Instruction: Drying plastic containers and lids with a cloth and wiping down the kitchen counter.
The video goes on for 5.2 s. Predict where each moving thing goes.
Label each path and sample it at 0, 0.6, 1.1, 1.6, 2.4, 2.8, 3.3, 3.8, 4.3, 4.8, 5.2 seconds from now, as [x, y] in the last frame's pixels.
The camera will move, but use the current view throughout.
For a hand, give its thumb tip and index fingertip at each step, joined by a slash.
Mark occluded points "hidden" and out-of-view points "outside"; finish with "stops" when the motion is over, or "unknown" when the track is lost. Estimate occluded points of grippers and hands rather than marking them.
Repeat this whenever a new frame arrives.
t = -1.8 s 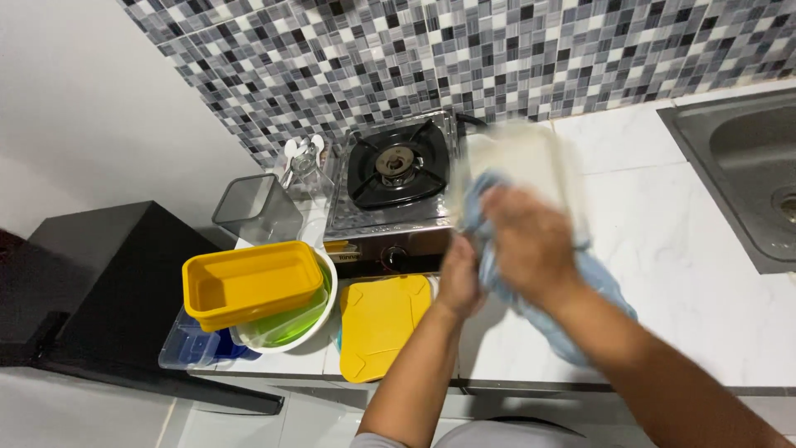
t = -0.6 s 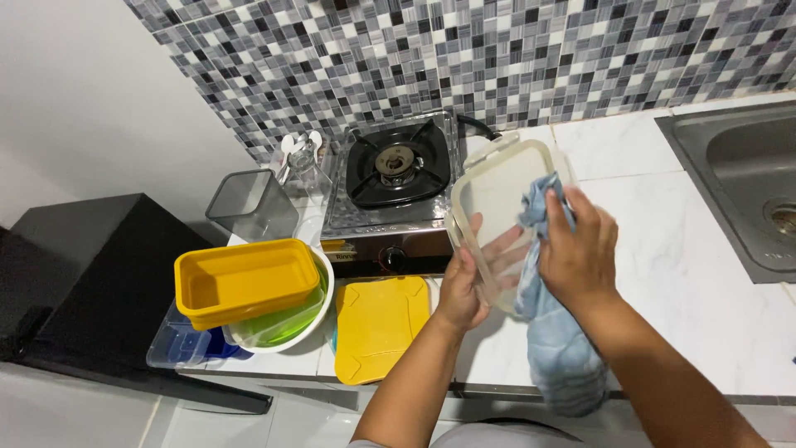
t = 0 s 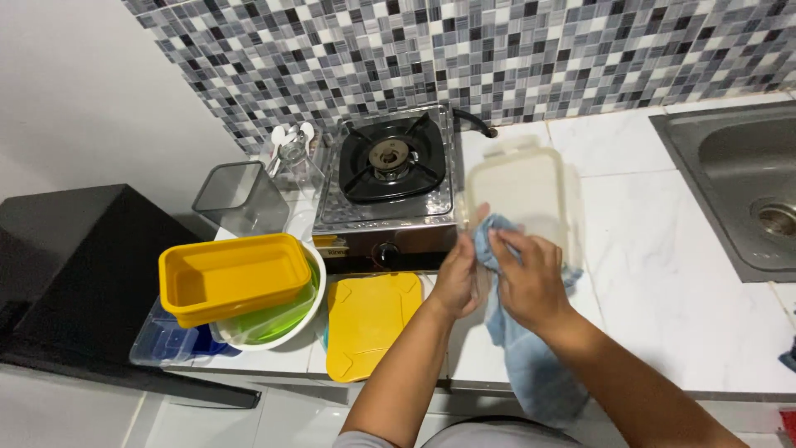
clear plastic container lid: [522, 218] [523, 246] [518, 189] [473, 222] [520, 241] [525, 259] [494, 337] [402, 324] [390, 311] stops
light blue striped cloth: [529, 336] [550, 312] [538, 331] [526, 334] [527, 330] [546, 346] [541, 334] [552, 324] [478, 338] [510, 363] [502, 336]
left hand: [456, 234]/[480, 205] [481, 249]/[501, 226] [445, 231]/[463, 185] [448, 260]/[425, 198] [458, 264]/[478, 234] [483, 293]/[482, 240] [495, 362]/[514, 300] [396, 365]/[431, 339] [423, 382]/[415, 320] [497, 371]/[520, 334] [507, 380]/[484, 303]
right hand: [506, 260]/[488, 234] [535, 224]/[522, 187] [547, 267]/[565, 242] [560, 255]/[565, 246] [493, 263]/[490, 224] [503, 303]/[503, 262] [546, 233]/[533, 237] [597, 257]/[600, 244] [476, 314]/[503, 284] [615, 327]/[624, 299] [512, 354]/[496, 281]

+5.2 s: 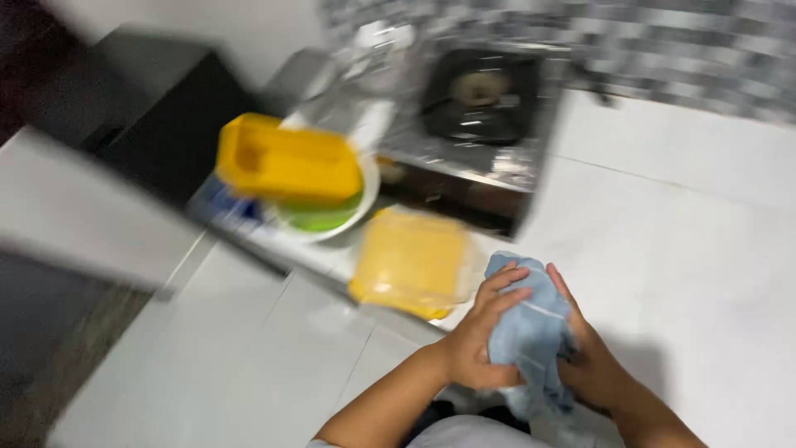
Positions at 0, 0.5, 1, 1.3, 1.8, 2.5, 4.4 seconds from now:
light blue striped cloth: [532, 330] [148, 299] [24, 309] [32, 252] [25, 199] [106, 121] hidden
left hand: [522, 374]/[527, 292] [176, 344]/[173, 283] [87, 295]/[98, 266] [69, 257]/[91, 238] [74, 193]/[60, 167] [148, 137]/[154, 121] [338, 317]/[372, 286]
right hand: [536, 351]/[547, 271] [265, 243]/[245, 236] [129, 274]/[112, 253] [116, 209]/[119, 197] [100, 212]/[114, 171] [137, 160]/[148, 141] [575, 328]/[625, 335]

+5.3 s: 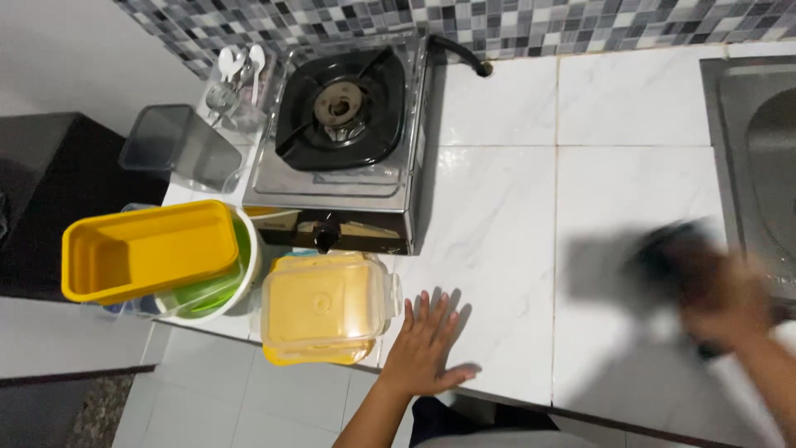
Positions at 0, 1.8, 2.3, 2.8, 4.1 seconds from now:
dark teal checked cloth: [682, 271] [739, 168] [531, 263] [713, 361] [513, 150]
right hand: [690, 288]/[694, 261] [734, 155]/[749, 145] [503, 278]/[492, 244] [701, 365]/[685, 322] [494, 157]/[480, 135]

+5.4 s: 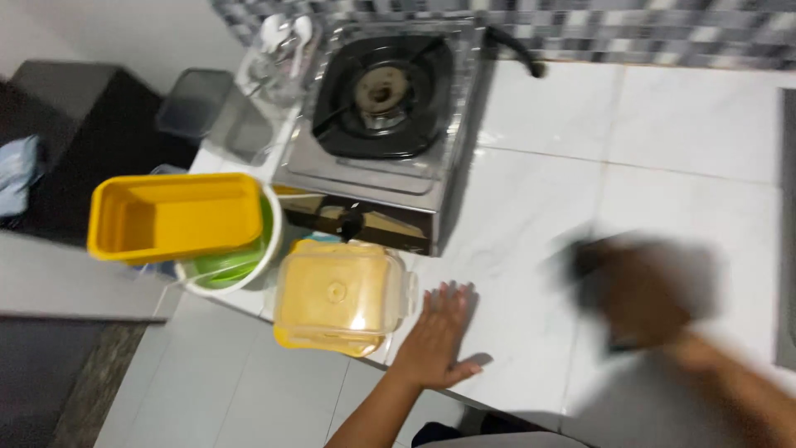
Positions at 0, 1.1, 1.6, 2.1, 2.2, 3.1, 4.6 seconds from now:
dark teal checked cloth: [616, 289] [786, 216] outside [683, 413] [594, 371] [685, 271] [778, 229]
left hand: [482, 371]/[463, 300] [518, 373]/[496, 311] [516, 369]/[495, 315] [522, 366]/[500, 310] [519, 367]/[493, 310] [505, 382]/[480, 325] [495, 396]/[460, 337]
right hand: [538, 306]/[507, 288] [734, 213]/[759, 163] [769, 214]/outside [647, 420]/[616, 386] [577, 405]/[541, 359] [663, 280]/[670, 244] [746, 218]/[754, 221]

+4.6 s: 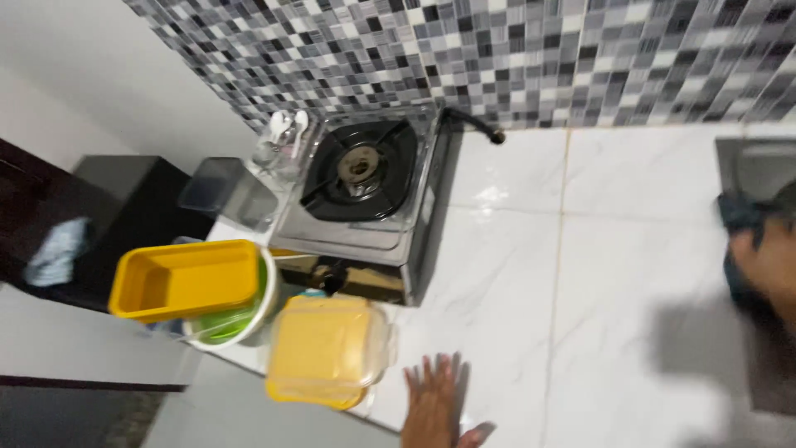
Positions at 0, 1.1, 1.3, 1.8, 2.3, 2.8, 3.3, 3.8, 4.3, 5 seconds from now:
dark teal checked cloth: [752, 255] [548, 385] outside [515, 344] outside [752, 284] [497, 250] [641, 336] [641, 160] [639, 209]
left hand: [484, 429]/[447, 367] [456, 445]/[437, 364] outside/[438, 369] [438, 426]/[431, 365] [460, 429]/[446, 369] [459, 424]/[438, 365] [467, 415]/[440, 354] [476, 406]/[453, 348] [451, 382]/[448, 358] [461, 411]/[436, 354]
right hand: [720, 246]/[729, 249] [523, 393]/[526, 350] [794, 423]/outside [496, 356]/[496, 318] outside/[578, 408] [720, 263]/[752, 258] [485, 256]/[479, 231] [615, 333]/[612, 322] [606, 160]/[620, 152] [617, 207]/[625, 204]

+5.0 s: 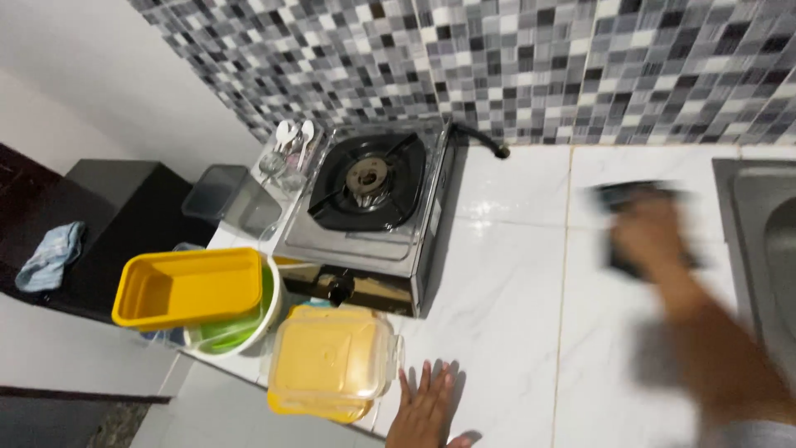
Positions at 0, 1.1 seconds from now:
dark teal checked cloth: [641, 227] [550, 435]
right hand: [620, 224]/[626, 221] [533, 433]/[514, 401]

